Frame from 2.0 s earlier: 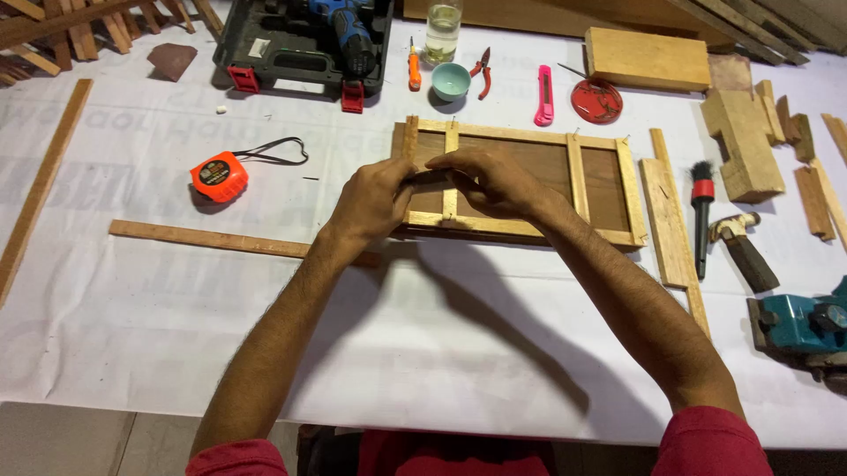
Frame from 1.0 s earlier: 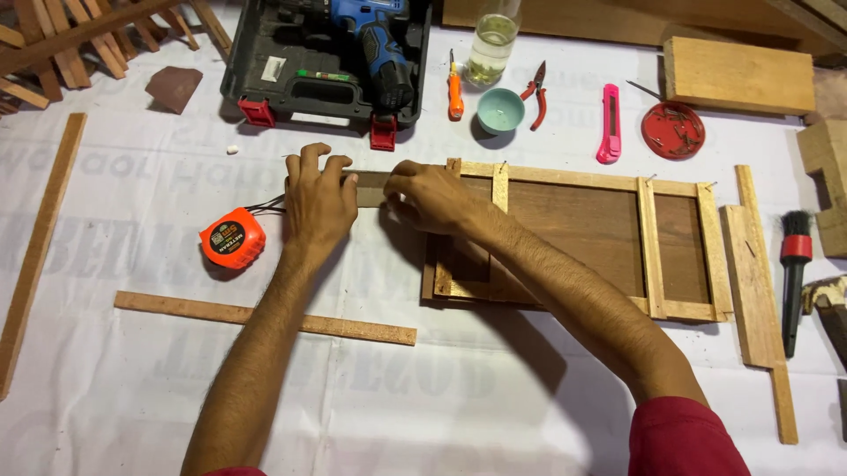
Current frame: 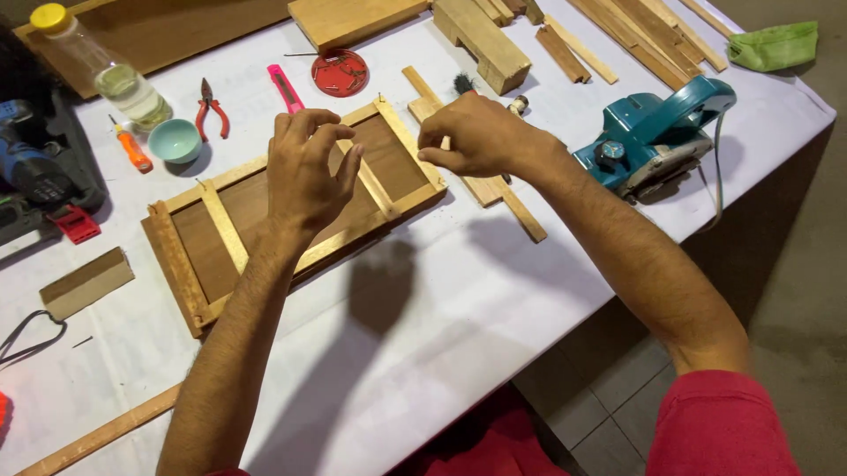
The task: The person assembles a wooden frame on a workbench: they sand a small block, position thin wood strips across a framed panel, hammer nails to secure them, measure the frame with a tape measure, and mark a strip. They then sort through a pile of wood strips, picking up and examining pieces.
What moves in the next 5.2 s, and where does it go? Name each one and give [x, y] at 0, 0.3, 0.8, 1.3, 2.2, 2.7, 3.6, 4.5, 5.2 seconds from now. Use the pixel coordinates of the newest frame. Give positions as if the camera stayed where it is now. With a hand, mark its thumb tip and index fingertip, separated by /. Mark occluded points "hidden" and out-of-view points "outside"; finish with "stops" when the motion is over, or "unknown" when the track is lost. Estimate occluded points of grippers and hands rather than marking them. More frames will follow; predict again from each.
left hand: [358, 150]/[347, 137] [429, 138]/[421, 131] [446, 126]/[442, 121] [423, 128]/[422, 120] [150, 257]/[143, 254] [95, 317]/[72, 294] [75, 304]/[75, 294] [218, 230]/[208, 227] [384, 129]/[379, 124]
right hand: [422, 157]/[428, 154] [500, 123]/[508, 118] [498, 135]/[502, 123] [475, 129]/[487, 111] [290, 235]/[281, 213] [155, 272]/[131, 242] [118, 291]/[106, 283] [302, 175]/[300, 161] [500, 93]/[498, 81]

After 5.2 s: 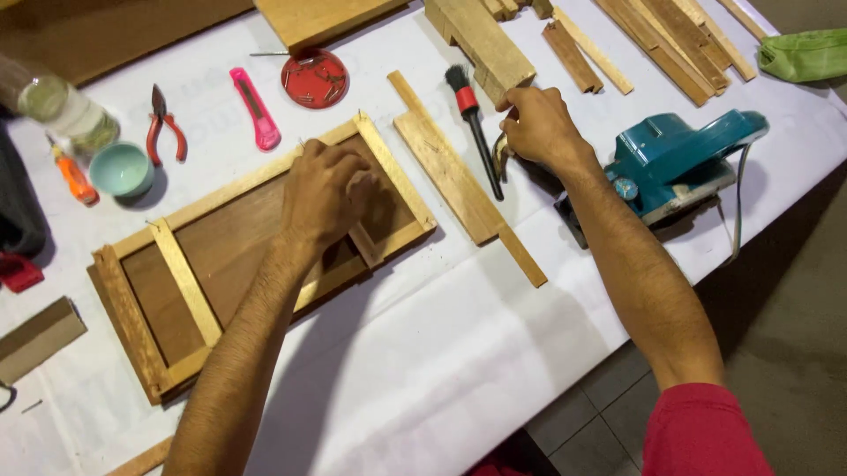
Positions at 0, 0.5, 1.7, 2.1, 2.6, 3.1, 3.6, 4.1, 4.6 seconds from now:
claw hammer: [519, 161] [530, 158] [554, 118] [554, 122] [552, 121] [539, 78] [469, 66] [420, 66] [403, 55]
small metal nail punch: hidden hidden [523, 155] [475, 126] [396, 108] [342, 130] [355, 125] [368, 127] [384, 133]
left hand: [369, 180]/[363, 173] [468, 143]/[454, 145] [507, 153]/[509, 149] [467, 133]/[462, 130] [381, 117]/[378, 109] [343, 130]/[341, 99] [363, 126]/[366, 120] [372, 132]/[371, 130] [386, 136]/[383, 134]
right hand: [503, 124]/[502, 109] [522, 176]/[533, 148] [544, 135]/[563, 112] [538, 145]/[562, 116] [552, 123]/[569, 115] [526, 67]/[511, 89] [465, 66]/[465, 69] [423, 61]/[416, 53] [400, 55]/[394, 46]

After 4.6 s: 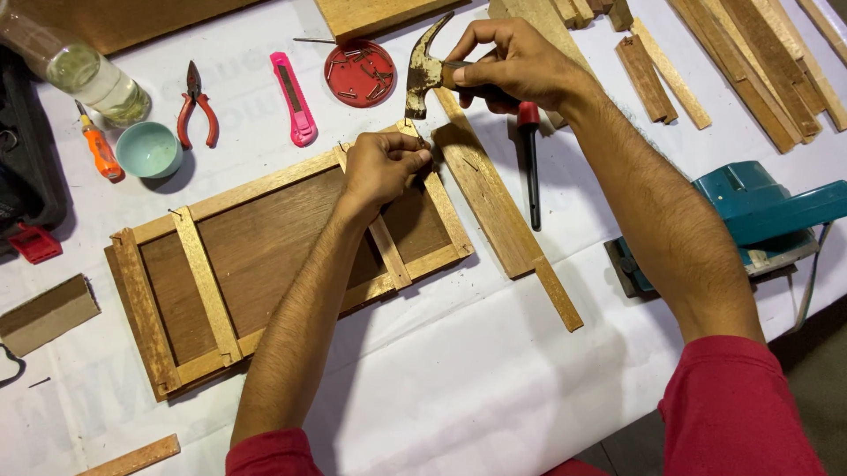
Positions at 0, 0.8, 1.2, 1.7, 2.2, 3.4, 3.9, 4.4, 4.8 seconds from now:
claw hammer: [461, 79] [466, 92] [469, 94] [471, 89] [473, 101] [476, 93] [476, 95] [476, 81] [474, 84]
small metal nail punch: [426, 152] [426, 148] [429, 150] [433, 151] [436, 153] [436, 146] stops
left hand: [427, 155]/[425, 151] [433, 161]/[431, 155] [437, 162]/[434, 158] [440, 163]/[436, 158] [444, 166]/[439, 162] [443, 156]/[440, 153] stops
right hand: [458, 79]/[452, 68] [470, 94]/[462, 86] [475, 92]/[467, 84] [478, 93]/[470, 85] [482, 97]/[473, 89] [483, 89]/[477, 80] [481, 93]/[476, 86] [484, 79]/[479, 71] [481, 83]/[477, 76]

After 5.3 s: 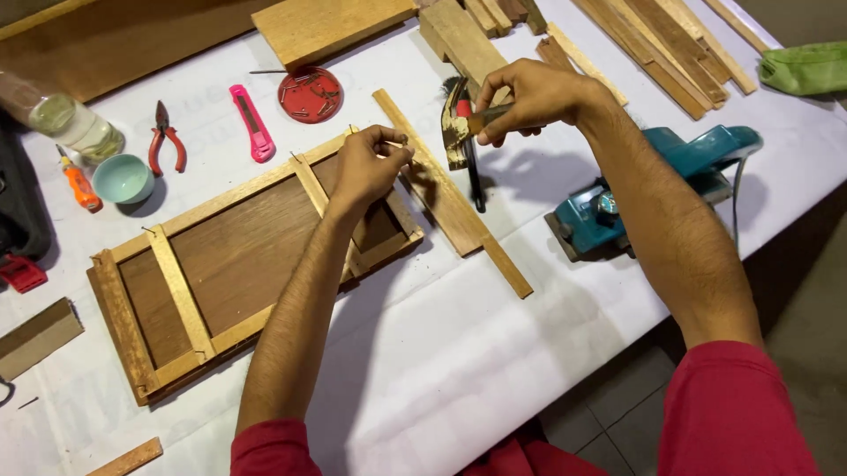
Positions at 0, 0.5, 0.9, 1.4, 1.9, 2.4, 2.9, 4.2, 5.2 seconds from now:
claw hammer: [479, 123] [516, 161] [511, 169] [498, 181] stops
small metal nail punch: [400, 147] [448, 159] [455, 161] [472, 177] [472, 177] [472, 177] [472, 177] hidden hidden
black brush with red collar: [470, 152] [470, 152] [470, 152] [470, 152] [437, 156] [363, 169] [329, 90] [380, 120] [402, 147]
left hand: [410, 151]/[402, 142] [469, 161]/[455, 158] [469, 163]/[450, 159] [400, 175]/[380, 188] [326, 231]/[313, 233] [336, 256]/[324, 231] [317, 163]/[311, 155] [335, 221]/[326, 185] [360, 263]/[351, 221]
right hand: [484, 138]/[485, 115] [516, 172]/[518, 152] [507, 179]/[513, 157] [461, 178]/[449, 162] [433, 177]/[424, 163] [349, 175]/[358, 172] [311, 90]/[319, 93] [353, 130]/[358, 136] [374, 166]/[383, 175]

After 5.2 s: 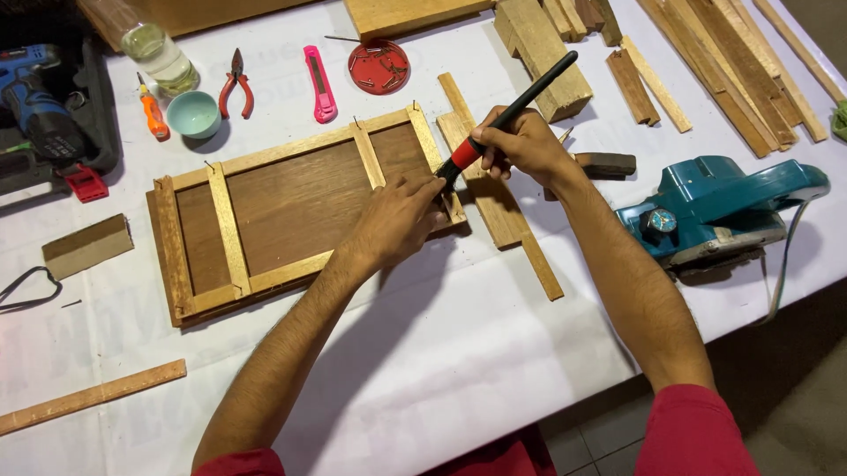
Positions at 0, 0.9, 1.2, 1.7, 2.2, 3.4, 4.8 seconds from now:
black brush with red collar: [502, 122] [514, 136] stops
thin reddish wood strip: [87, 397] [87, 397] [87, 397] [87, 397] [87, 397] [16, 378] [163, 280]
left hand: [443, 222]/[440, 183] [488, 161]/[485, 128] [479, 171]/[477, 141] [342, 215]/[330, 185] [14, 336]/outside outside [97, 334]/[103, 302]
right hand: [477, 133]/[482, 143] [533, 146]/[498, 125] [543, 141]/[510, 122] [390, 173]/[357, 157] [100, 281]/[49, 271] [35, 399]/[13, 381] [259, 298]/[253, 277]

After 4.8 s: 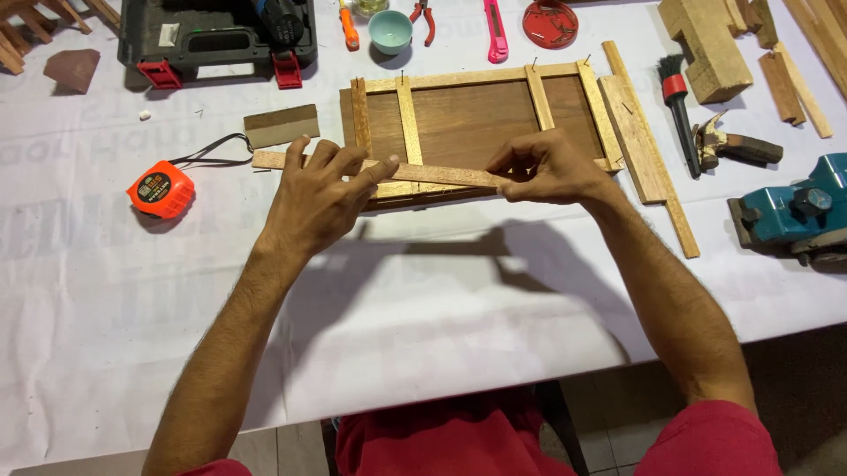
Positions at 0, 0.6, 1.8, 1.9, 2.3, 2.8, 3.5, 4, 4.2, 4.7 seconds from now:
thin reddish wood strip: [386, 171] [393, 170] [489, 128] [496, 124] stops
orange tape measure: [161, 190] [161, 190] [161, 190] [161, 190] [165, 172] [185, 173] [278, 141] [498, 146] [540, 136] [535, 119]
left hand: [374, 189]/[396, 160] [322, 183]/[322, 163] [375, 139]/[372, 104] [344, 142]/[336, 104] [181, 174]/[151, 138] [187, 197]/[138, 167] [308, 178]/[247, 123] [470, 175]/[454, 151] [408, 130]/[406, 128] [370, 135]/[368, 133]
right hand: [501, 190]/[494, 174] [472, 171]/[467, 154] [504, 121]/[501, 96] [463, 124]/[456, 93] [271, 158]/[244, 124] [202, 202]/[174, 150] [261, 172]/[267, 121] [486, 177]/[493, 146] [534, 147]/[520, 129] [512, 122]/[508, 122]

